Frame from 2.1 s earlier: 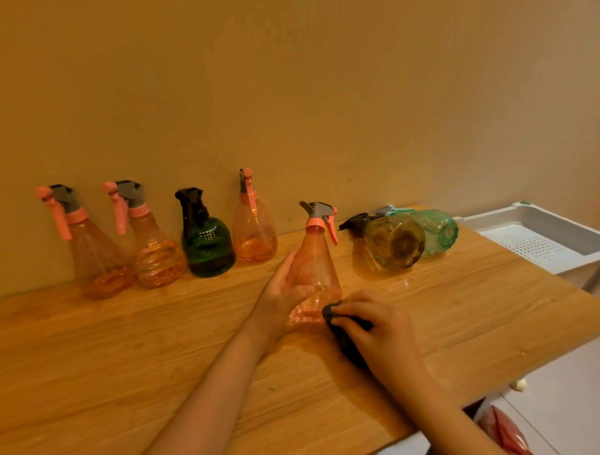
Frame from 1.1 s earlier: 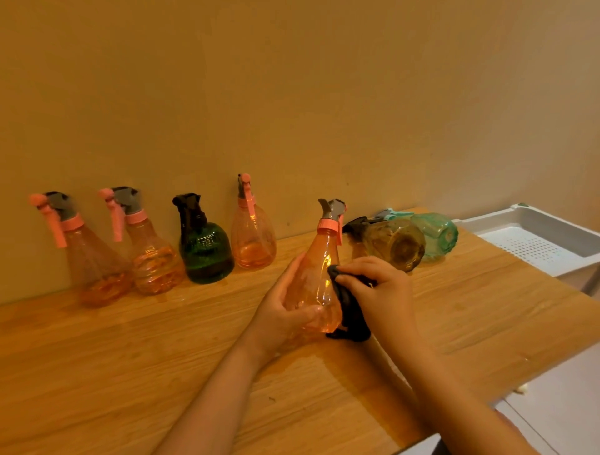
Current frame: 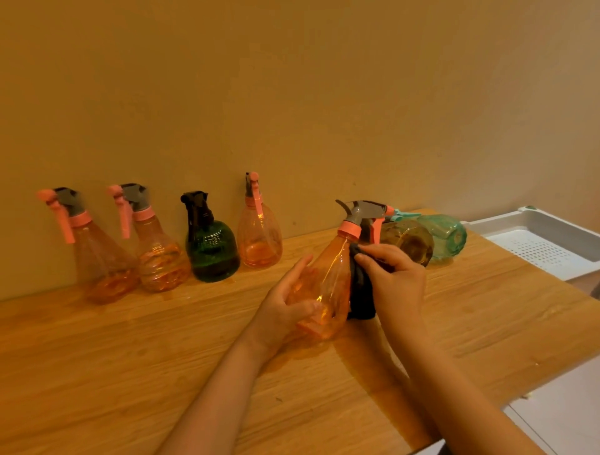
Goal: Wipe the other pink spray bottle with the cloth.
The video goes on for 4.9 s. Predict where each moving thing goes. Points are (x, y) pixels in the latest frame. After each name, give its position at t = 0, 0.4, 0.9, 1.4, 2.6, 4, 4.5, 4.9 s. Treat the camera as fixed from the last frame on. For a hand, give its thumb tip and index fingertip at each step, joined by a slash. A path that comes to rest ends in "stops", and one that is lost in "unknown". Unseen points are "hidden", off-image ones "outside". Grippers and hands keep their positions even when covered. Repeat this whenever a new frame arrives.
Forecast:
pink spray bottle: (331, 281) (318, 278) (315, 274) (315, 279) (323, 285) (345, 231) (344, 243) (352, 244)
black cloth: (361, 286) (346, 285) (330, 329) (341, 278) (363, 332) (407, 265) (402, 238) (411, 239)
left hand: (329, 306)/(316, 252) (316, 305)/(320, 266) (326, 283)/(318, 264) (322, 294)/(318, 262) (342, 297)/(316, 251) (380, 267)/(343, 204) (383, 285)/(350, 193) (391, 286)/(355, 193)
right hand: (358, 254)/(357, 244) (335, 265)/(331, 251) (319, 322)/(317, 314) (331, 251)/(327, 243) (350, 308)/(350, 300) (398, 221)/(402, 212) (371, 209)/(364, 209) (383, 207)/(376, 199)

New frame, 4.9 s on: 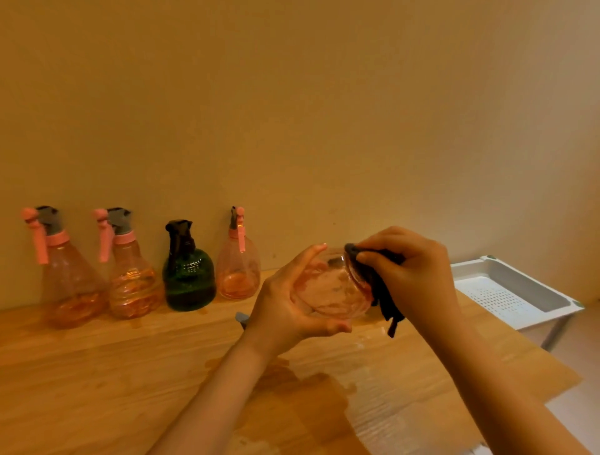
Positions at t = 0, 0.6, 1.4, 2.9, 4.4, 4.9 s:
pink spray bottle: (326, 287) (306, 277) (308, 278) (291, 340) (263, 324) (277, 322)
black cloth: (380, 286) (367, 300) (374, 300) (364, 363) (331, 375) (332, 380)
left hand: (359, 329)/(332, 240) (337, 316)/(306, 237) (336, 308)/(308, 235) (324, 349)/(313, 291) (293, 340)/(255, 328) (304, 365)/(260, 320)
right hand: (356, 254)/(350, 248) (344, 263)/(335, 258) (347, 257)/(342, 249) (344, 324)/(345, 322) (309, 342)/(304, 341) (313, 348)/(308, 344)

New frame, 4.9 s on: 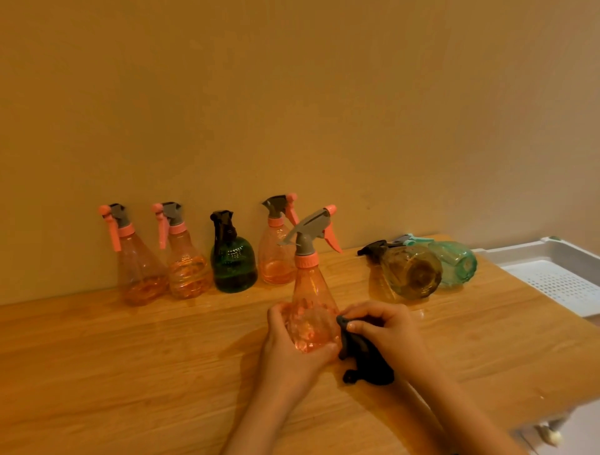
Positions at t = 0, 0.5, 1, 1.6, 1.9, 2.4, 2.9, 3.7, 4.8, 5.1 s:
pink spray bottle: (311, 300) (321, 293) (322, 296) (323, 295) (315, 292) (319, 293) (317, 294) stops
black cloth: (366, 355) (348, 282) (343, 289) (345, 287) (327, 298) (335, 296) (332, 295) (336, 298) (330, 292) (329, 289)
left hand: (338, 340)/(296, 299) (340, 335)/(310, 278) (328, 327)/(321, 285) (328, 316)/(310, 270) (332, 314)/(319, 278) (334, 317)/(311, 276) (336, 317)/(309, 267) (333, 321)/(304, 268) (332, 315)/(317, 280) (335, 321)/(319, 279)
right hand: (347, 326)/(341, 321) (346, 257)/(345, 243) (344, 263)/(348, 252) (345, 255)/(345, 240) (325, 271)/(321, 258) (336, 263)/(331, 251) (331, 264)/(328, 254) (336, 264)/(329, 253) (325, 261)/(325, 257) (332, 256)/(331, 246)

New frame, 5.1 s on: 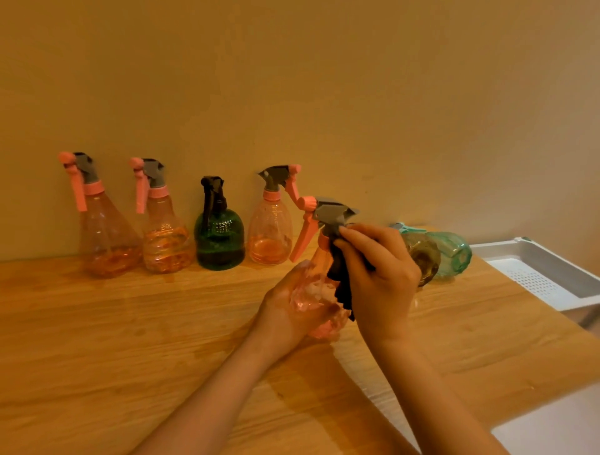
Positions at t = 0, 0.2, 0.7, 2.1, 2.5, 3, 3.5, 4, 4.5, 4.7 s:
pink spray bottle: (319, 281) (318, 280) (322, 283) (328, 300) (328, 296) (329, 296) (323, 290) (325, 292) (319, 289) (325, 291)
black cloth: (341, 272) (338, 274) (351, 273) (323, 223) (347, 211) (366, 227) (376, 242) (375, 246) (346, 250) (359, 251)
left hand: (338, 306)/(321, 261) (338, 307)/(333, 267) (334, 308)/(324, 266) (342, 299)/(328, 258) (340, 302)/(324, 261) (338, 307)/(329, 261) (330, 304)/(322, 260) stops
right hand: (348, 235)/(346, 224) (346, 248)/(348, 227) (351, 247)/(350, 228) (327, 231)/(313, 222) (335, 177)/(328, 173) (360, 191)/(350, 182) (378, 207)/(372, 196) (377, 210)/(370, 200) (342, 222)/(337, 215) (355, 220)/(349, 212)

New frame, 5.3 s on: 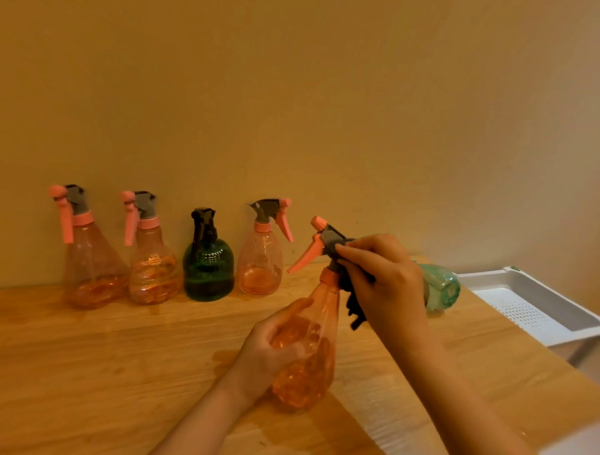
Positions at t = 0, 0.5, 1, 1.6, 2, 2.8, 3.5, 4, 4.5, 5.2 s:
pink spray bottle: (313, 336) (304, 338) (291, 331) (293, 332) (294, 331) (294, 332) (291, 329) (295, 341) (292, 343) (290, 342)
black cloth: (352, 286) (369, 292) (359, 299) (331, 256) (341, 259) (328, 268) (346, 291) (332, 292) (337, 282) (335, 282)
left hand: (317, 350)/(315, 301) (306, 344)/(312, 306) (310, 348)/(294, 290) (310, 346)/(306, 303) (309, 345)/(307, 303) (308, 347)/(304, 303) (293, 332)/(299, 309) (305, 347)/(309, 319) (307, 352)/(309, 325) (301, 348)/(303, 325)
right hand: (347, 254)/(342, 245) (367, 251)/(364, 239) (347, 255)/(345, 245) (306, 223)/(289, 216) (314, 228)/(300, 214) (306, 232)/(292, 216) (342, 257)/(339, 247) (328, 256)/(321, 242) (337, 248)/(329, 237) (331, 256)/(325, 245)

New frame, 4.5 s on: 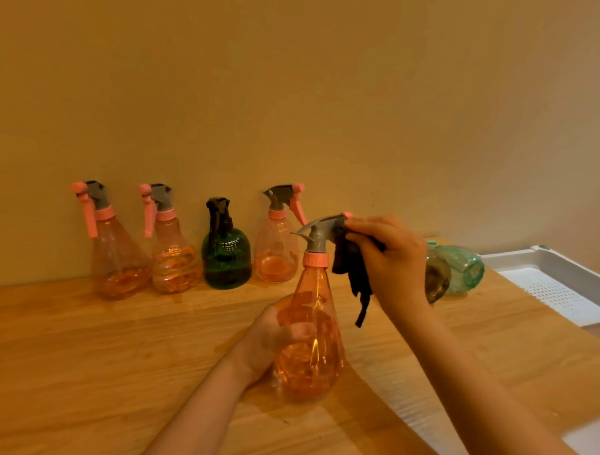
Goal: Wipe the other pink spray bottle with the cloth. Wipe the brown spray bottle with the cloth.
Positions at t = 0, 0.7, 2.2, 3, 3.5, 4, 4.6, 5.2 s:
pink spray bottle: (311, 326) (309, 325) (310, 314) (312, 282) (337, 258) (332, 235) (327, 227) (333, 232)
black cloth: (354, 265) (352, 265) (372, 334) (377, 333) (379, 331) (386, 328) (389, 329) (464, 323)
left hand: (327, 335)/(328, 309) (320, 331)/(322, 309) (318, 340)/(320, 289) (317, 310)/(288, 261) (346, 315)/(339, 267) (355, 284)/(334, 247) (349, 273)/(325, 237) (441, 274)/(410, 227)
right hand: (353, 231)/(345, 220) (348, 239)/(341, 229) (375, 306)/(369, 292) (376, 307)/(371, 294) (379, 308)/(375, 294) (389, 304)/(386, 290) (389, 303)/(388, 290) (478, 295)/(484, 281)

